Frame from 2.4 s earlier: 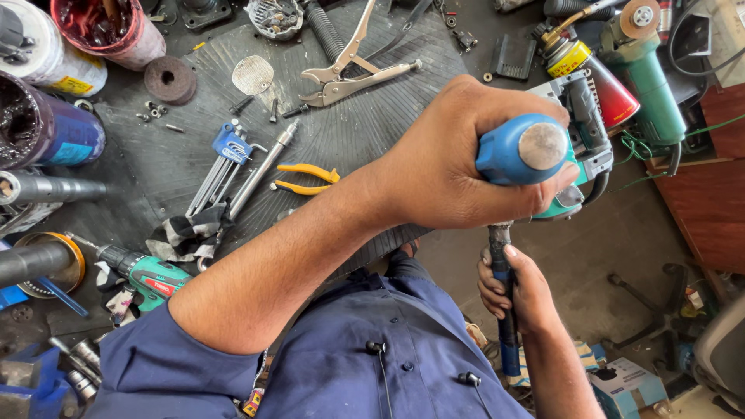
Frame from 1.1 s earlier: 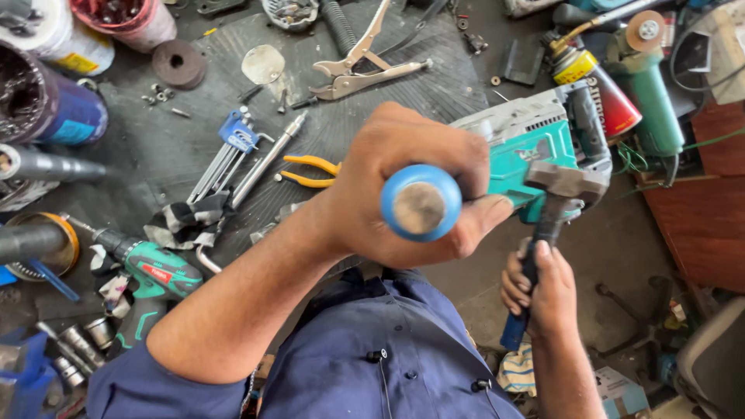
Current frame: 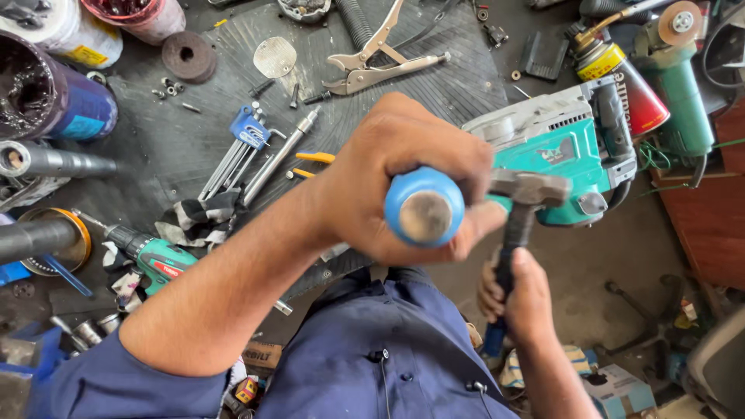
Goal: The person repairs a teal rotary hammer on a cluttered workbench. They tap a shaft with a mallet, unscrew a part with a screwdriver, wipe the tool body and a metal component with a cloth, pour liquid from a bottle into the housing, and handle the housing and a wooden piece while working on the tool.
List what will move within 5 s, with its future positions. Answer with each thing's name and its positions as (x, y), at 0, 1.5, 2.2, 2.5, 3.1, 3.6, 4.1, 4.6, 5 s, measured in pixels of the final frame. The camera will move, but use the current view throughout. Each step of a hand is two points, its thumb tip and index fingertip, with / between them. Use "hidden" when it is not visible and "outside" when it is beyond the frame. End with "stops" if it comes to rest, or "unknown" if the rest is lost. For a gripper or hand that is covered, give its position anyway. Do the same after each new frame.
blue-handled screwdriver: (424, 208) outside (611, 418) (360, 307) (286, 202) (298, 204) (283, 222) stops
small sledge hammer with black and blue handle: (516, 239) (574, 391) (474, 373) (528, 322) (572, 281) (583, 296) (613, 301) (595, 176) (556, 123)
teal rotary hammer body: (549, 157) (549, 157) (549, 157) (549, 157) (549, 157) (549, 157) (549, 157) (693, 260) (681, 242)
grey metal barrel housing: (338, 248) (338, 248) (338, 248) (338, 248) (338, 248) (338, 248) (338, 248) (480, 292) (452, 275)
left hand: (467, 233)/(431, 213) outside outside (478, 316)/(431, 303) (283, 240)/(314, 214) (304, 269)/(293, 261) (518, 154)/(511, 145) (472, 299)/(446, 229) (441, 302)/(432, 249)
right hand: (523, 252)/(496, 264) outside (483, 374)/(480, 399) (531, 373)/(534, 387) (559, 325)/(565, 319) (567, 336)/(567, 330) (620, 349)/(619, 338) (651, 221)/(673, 195) (572, 211)/(579, 169)

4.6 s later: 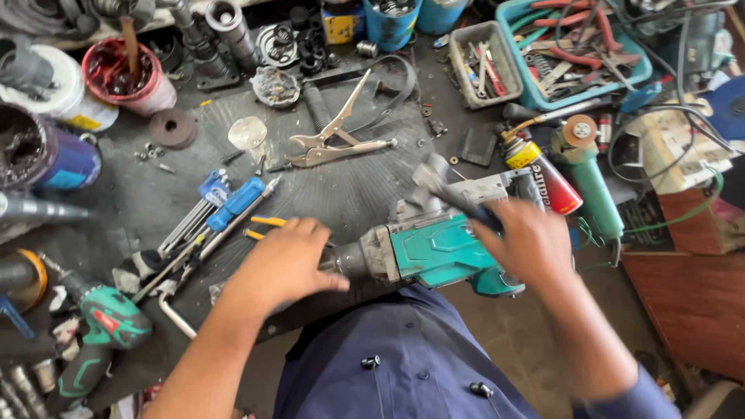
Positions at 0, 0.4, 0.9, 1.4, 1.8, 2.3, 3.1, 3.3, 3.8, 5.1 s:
blue-handled screwdriver: (216, 222) (216, 222) (216, 222) (216, 222) (216, 222) (216, 222) (216, 222) (216, 222) (236, 209) (406, 337)
small sledge hammer with black and blue handle: (463, 204) (425, 163) stops
teal rotary hammer body: (456, 239) (467, 241) (469, 244) (469, 243) (472, 240) (470, 242) (471, 236) (475, 234) (468, 231) (464, 228)
grey metal barrel housing: (332, 265) (331, 267) (331, 283) (331, 291) (318, 295) (330, 295) (316, 297) (320, 291) (318, 273) (318, 273)
left hand: (345, 283)/(330, 231) (332, 293)/(329, 252) (331, 307)/(328, 269) (333, 320)/(330, 269) (324, 328)/(321, 274) (319, 323)/(311, 283) (315, 330)/(305, 284) (313, 326)/(304, 284) (229, 228)/(222, 202) (365, 335)/(380, 320)
right hand: (473, 228)/(489, 210) (415, 218)/(422, 190) (408, 218)/(417, 196) (408, 221)/(418, 196) (407, 223)/(418, 196) (413, 289)/(397, 209) (417, 294)/(393, 216) (414, 289)/(395, 212) (406, 282)/(394, 206) (402, 265)/(398, 206)

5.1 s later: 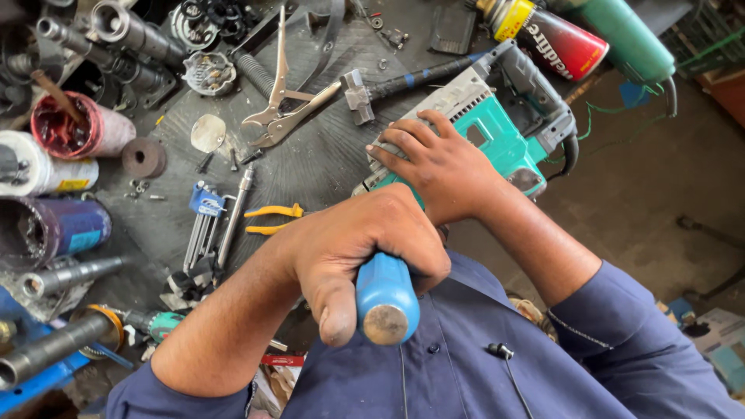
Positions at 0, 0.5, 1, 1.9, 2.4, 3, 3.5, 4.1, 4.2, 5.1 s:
blue-handled screwdriver: (385, 300) (276, 330) (346, 229) (265, 240) (277, 153) (187, 194) (215, 189) (246, 243) (236, 231) (279, 176)
teal rotary hammer body: (477, 137) (466, 148) (471, 144) (467, 155) stops
left hand: (302, 329)/(368, 284) (228, 324)/(301, 318) (306, 281)/(322, 268) (192, 298)/(172, 285) (327, 164)/(329, 174) (234, 171)/(255, 177) (298, 160)/(301, 174) (293, 211)/(292, 221) (317, 201)/(314, 206) (222, 217)/(241, 224)
right hand: (405, 207)/(377, 146) (421, 231)/(382, 152) (423, 237)/(378, 153) (422, 230)/(379, 152) (423, 232)/(388, 155) (422, 231)/(380, 154) (420, 231)/(377, 150) (417, 233)/(378, 149) (421, 231)/(379, 151) (423, 233)/(378, 151)

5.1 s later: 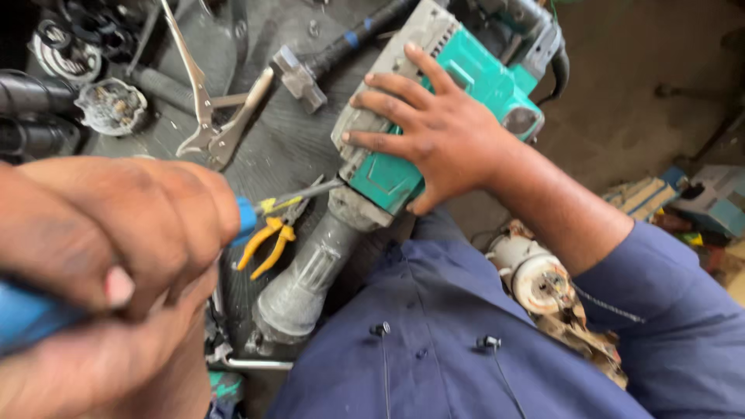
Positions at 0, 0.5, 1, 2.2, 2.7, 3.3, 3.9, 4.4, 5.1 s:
blue-handled screwdriver: (239, 219) (223, 361) (328, 271) (153, 403) (320, 267) outside (159, 221) stops
teal rotary hammer body: (448, 102) (452, 105) (455, 99) (448, 107) (445, 99) (433, 93) (423, 99) (431, 91) (427, 113)
grey metal barrel housing: (317, 265) (317, 265) (317, 265) (317, 265) (317, 265) (317, 265) (308, 273) (343, 332) (303, 361)
left hand: (171, 358)/(207, 338) (335, 387)/(328, 361) (412, 305)/(397, 289) outside (316, 404)/(304, 380) (168, 413)/(144, 381) (325, 306)/(283, 254) (353, 373)/(317, 324) (313, 400)/(281, 362)
right hand: (423, 209)/(344, 136) (425, 204)/(348, 138) (406, 211)/(350, 136) (426, 206)/(345, 141) (416, 203)/(341, 124) (423, 197)/(351, 127) (414, 193)/(345, 125) (440, 191)/(365, 144) (432, 190)/(361, 143)

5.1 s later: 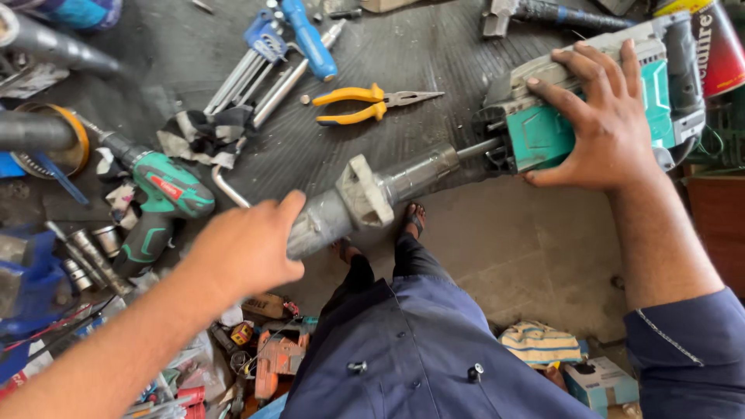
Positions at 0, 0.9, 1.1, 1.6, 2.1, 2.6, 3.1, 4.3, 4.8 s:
teal rotary hammer body: (594, 107) (598, 113) (598, 113) (598, 113) (598, 113) (598, 113) (606, 105) (611, 102) (611, 100)
grey metal barrel housing: (309, 227) (254, 394) (269, 392) (248, 229) (154, 110) (160, 98) stops
left hand: (292, 266)/(290, 212) (242, 384)/(205, 355) (266, 361)/(267, 328) (250, 272)/(204, 221) (182, 99)/(73, 74) (374, 200)/(367, 178) (501, 124)/(492, 112) (502, 126)/(490, 104) (503, 124)/(487, 106)
right hand: (531, 174)/(530, 86) (487, 187)/(528, 105) (384, 299)/(386, 235) (315, 334)/(317, 264) (240, 318)/(255, 252) (500, 259)/(515, 236) (575, 187)/(611, 158) (542, 132)/(554, 111) (542, 132)/(553, 112)

